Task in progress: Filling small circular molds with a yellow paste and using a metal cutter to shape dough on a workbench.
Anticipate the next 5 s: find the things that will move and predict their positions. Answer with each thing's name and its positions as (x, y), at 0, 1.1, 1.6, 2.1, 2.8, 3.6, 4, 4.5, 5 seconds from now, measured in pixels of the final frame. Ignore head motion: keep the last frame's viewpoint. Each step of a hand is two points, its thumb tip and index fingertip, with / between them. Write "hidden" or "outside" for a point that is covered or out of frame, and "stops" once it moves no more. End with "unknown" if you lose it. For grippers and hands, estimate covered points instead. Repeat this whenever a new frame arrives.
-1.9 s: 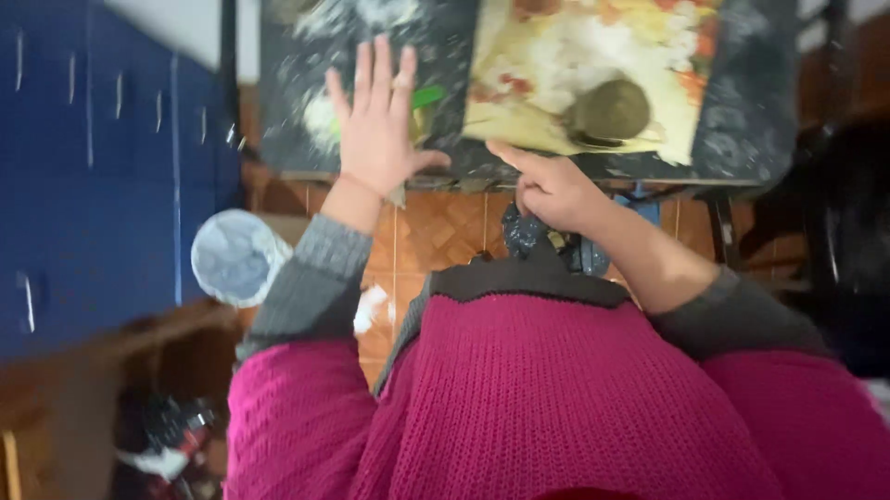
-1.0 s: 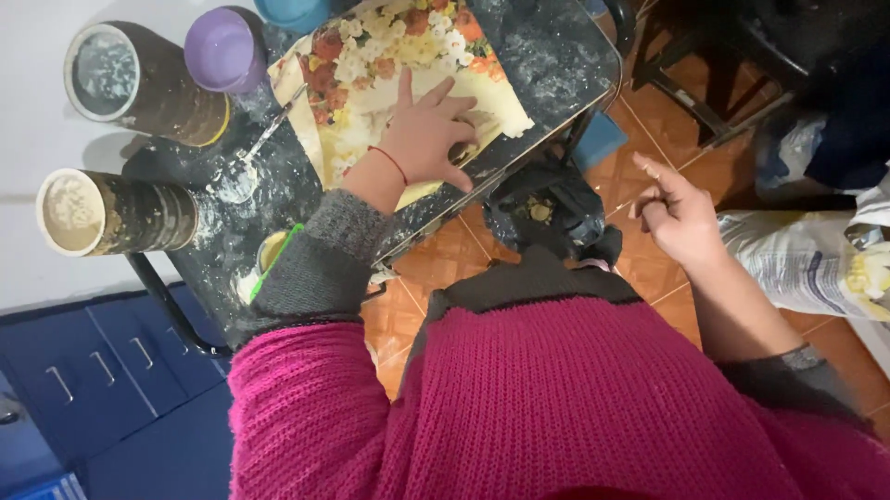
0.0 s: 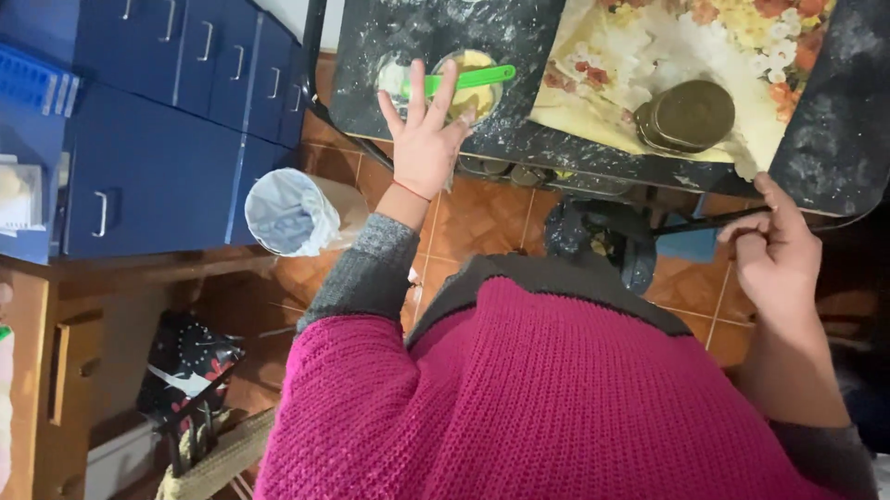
round brass mold with closed lid: (688, 117) (688, 117) (665, 139) (668, 143) (607, 137) (633, 119) stops
left hand: (467, 129)/(466, 122) (534, 163)/(512, 148) (638, 132)/(617, 89) (640, 139)/(618, 93) (446, 155)/(438, 138) (432, 117)/(412, 20) (431, 116)/(398, 19) (533, 124)/(510, 39) (620, 119)/(598, 84)
right hand: (751, 235)/(759, 185) (726, 164)/(728, 134) (678, 139)/(685, 127) (678, 146)/(683, 119) (666, 167)/(626, 173) (477, 126)/(445, 112) (468, 166)/(437, 110) (620, 229)/(607, 171) (734, 309)/(742, 270)

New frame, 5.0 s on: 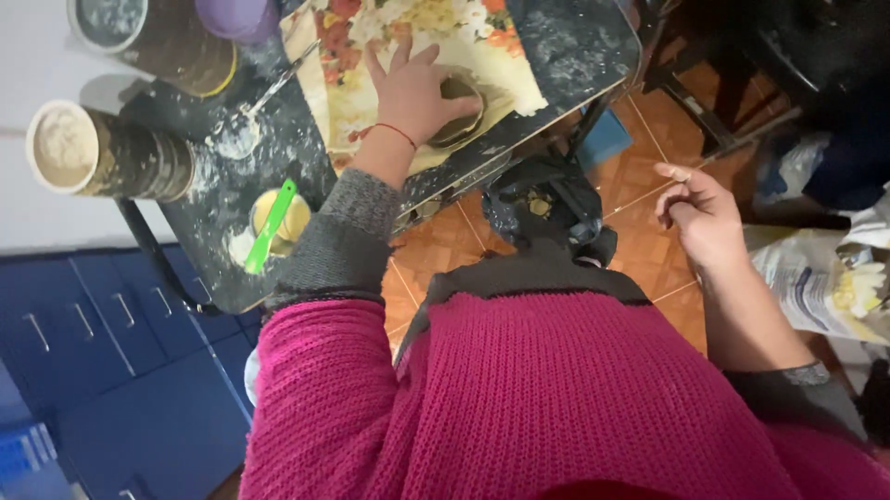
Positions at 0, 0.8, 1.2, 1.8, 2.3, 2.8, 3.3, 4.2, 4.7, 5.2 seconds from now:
round brass mold with closed lid: (456, 111) (456, 111) (456, 111) (456, 111) (456, 111) (525, 102) (527, 110) (522, 118) (525, 96) (525, 96)
left hand: (474, 103)/(443, 83) (426, 188)/(451, 156) (353, 217)/(335, 189) (325, 213)/(315, 217) (333, 215)/(321, 225) (506, 110)/(465, 78) (512, 117)/(467, 85) (379, 202)/(339, 192) (367, 204)/(304, 136) (350, 201)/(272, 145)
right hand: (672, 210)/(658, 172) (653, 191)/(630, 158) (659, 156)/(635, 130) (608, 150)/(581, 121) (576, 147)/(546, 132) (547, 95)/(548, 77) (547, 105)/(545, 83) (573, 121)/(547, 154) (389, 195)/(366, 182) (389, 211)/(349, 185)

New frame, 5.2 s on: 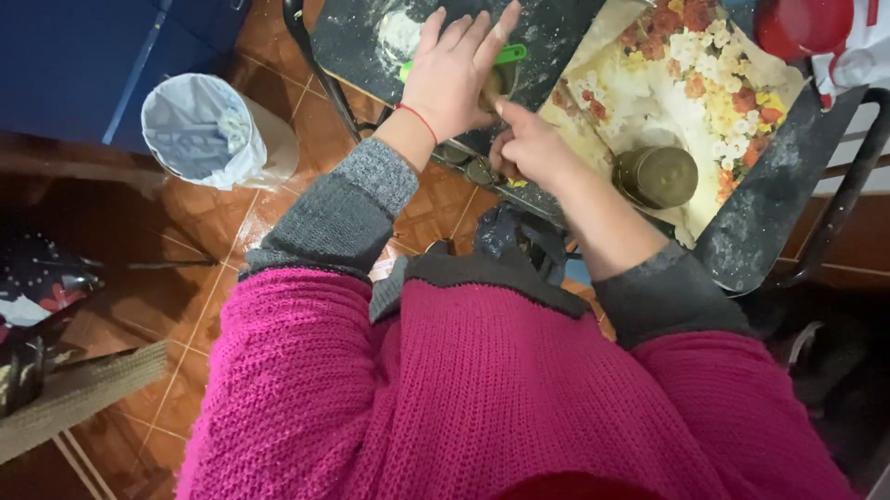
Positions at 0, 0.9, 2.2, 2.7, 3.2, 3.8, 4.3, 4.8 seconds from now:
round brass mold with closed lid: (658, 178) (658, 178) (658, 178) (658, 178) (658, 178) (658, 178) (658, 178) (660, 109)
metal screw clamp: hidden hidden hidden hidden outside outside (668, 265) (568, 122)
left hand: (490, 114)/(510, 3) (687, 136)/(666, 104) (473, 93)/(482, 74) unknown
right hand: (506, 151)/(488, 99) (690, 301)/(689, 265) (711, 307)/(714, 267) (785, 392)/(794, 367) outside outside (653, 280)/(639, 272) (666, 147)/(731, 46)

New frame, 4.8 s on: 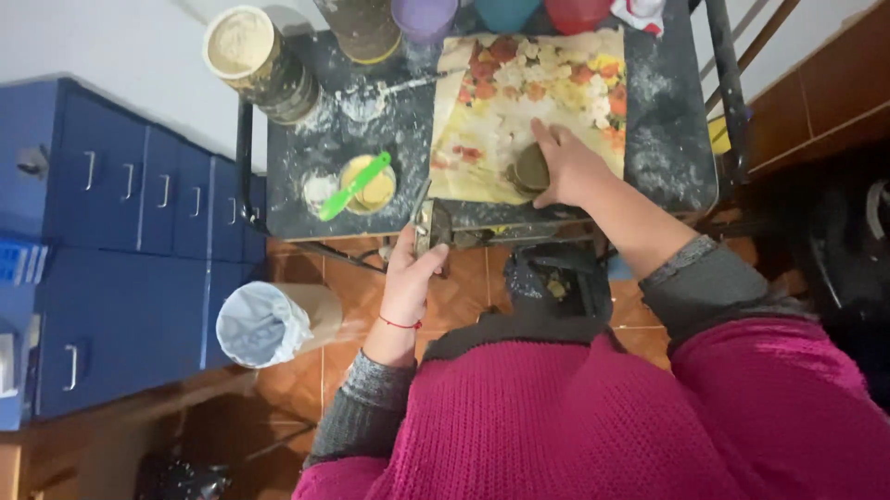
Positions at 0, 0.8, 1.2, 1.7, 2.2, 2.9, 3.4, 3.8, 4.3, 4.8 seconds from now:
round brass mold with closed lid: (533, 168) (525, 163) (519, 179) (515, 188) (514, 184) (514, 183) (526, 181) (528, 192) (526, 195) (533, 200)
metal screw clamp: (424, 226) (517, 140) (515, 164) (516, 174) (513, 171) (505, 177) (514, 175) (508, 195) stops
left hand: (443, 246)/(433, 214) (520, 177)/(506, 132) (504, 213)/(505, 130) (506, 218)/(517, 144) (503, 218)/(512, 146) (508, 213)/(517, 144) (511, 216)/(519, 140) (507, 220)/(517, 157) (498, 224)/(513, 164) (494, 227)/(520, 172)
right hand: (538, 202)/(538, 112) (520, 192)/(539, 98) (534, 211)/(533, 120) (523, 217)/(555, 120) (536, 154)/(535, 113) (492, 165)/(508, 160) (556, 193)/(537, 174) (493, 189)/(495, 168) (526, 182)/(494, 173) (538, 183)/(515, 160)

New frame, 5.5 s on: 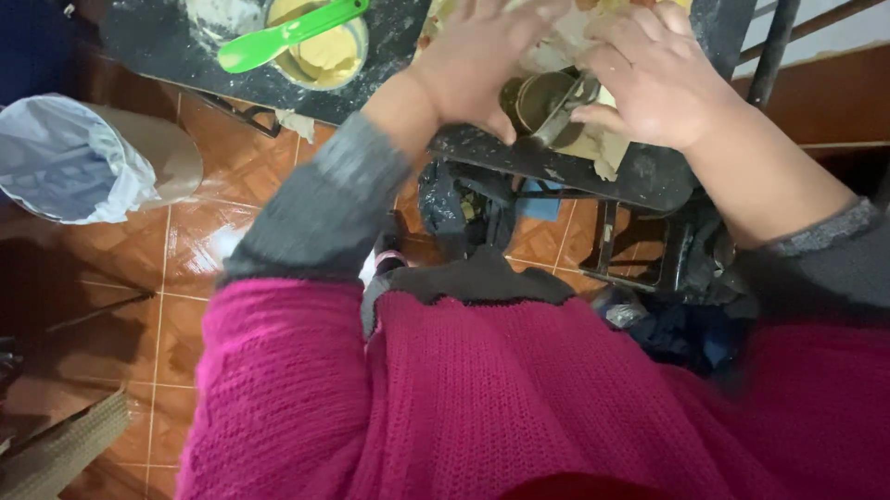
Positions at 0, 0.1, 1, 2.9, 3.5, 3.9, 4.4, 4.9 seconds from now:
round brass mold with closed lid: (548, 107) (547, 107) hidden outside outside outside outside hidden
metal screw clamp: (567, 107) (567, 110) hidden outside outside outside outside hidden
open brass mold with yellow paste: hidden hidden hidden outside outside outside outside (826, 253)
left hand: (499, 140)/(559, 16) (484, 144)/(513, 17) (362, 119)/(333, 59) unknown
right hand: (583, 116)/(590, 58) (585, 103)/(583, 61) (521, 117)/(493, 104) outside outside outside (807, 482)/(851, 473) (734, 260)/(776, 199)

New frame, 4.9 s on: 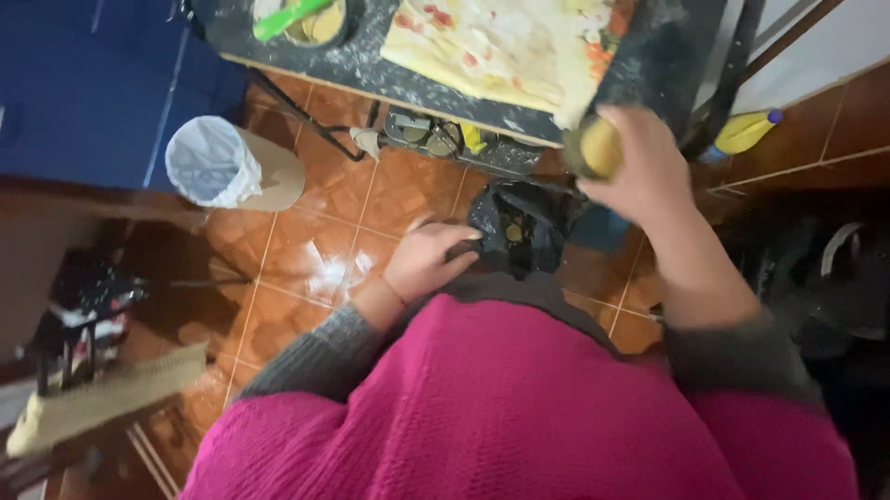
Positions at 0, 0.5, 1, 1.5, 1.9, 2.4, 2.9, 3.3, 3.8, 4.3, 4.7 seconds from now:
open brass mold with yellow paste: (595, 147) (413, 87) (268, 34) stops
green plastic spatula: (289, 17) (289, 17) (292, 60) (392, 57) (387, 120) (432, 76) (428, 84) (437, 99) (460, 55) (415, 136) (474, 99)
small bowl of yellow paste: (318, 19) (318, 19) (318, 19) (323, 81) (404, 149) (412, 103) (405, 91) (420, 107) (419, 86) (403, 83) (335, 57)
left hand: (473, 262)/(477, 242) (320, 225)/(316, 205) (280, 159)/(283, 146) (234, 69)/(260, 46) (324, 62)/(386, 73) (325, 75)/(353, 34) (321, 50)/(350, 17) (358, 58)/(371, 34) (369, 59)/(373, 32) (309, 49)/(340, 22) (255, 22)/(293, 7)
right hand: (586, 192)/(604, 119) (469, 119)/(451, 42) (256, 33)/(255, 26) (335, 55)/(329, 49) (349, 74)/(324, 55) (411, 76)/(388, 42) (403, 115)/(380, 70) (409, 113)/(390, 74) (418, 68)/(406, 42) (372, 149)/(368, 141) (453, 104)/(450, 91)

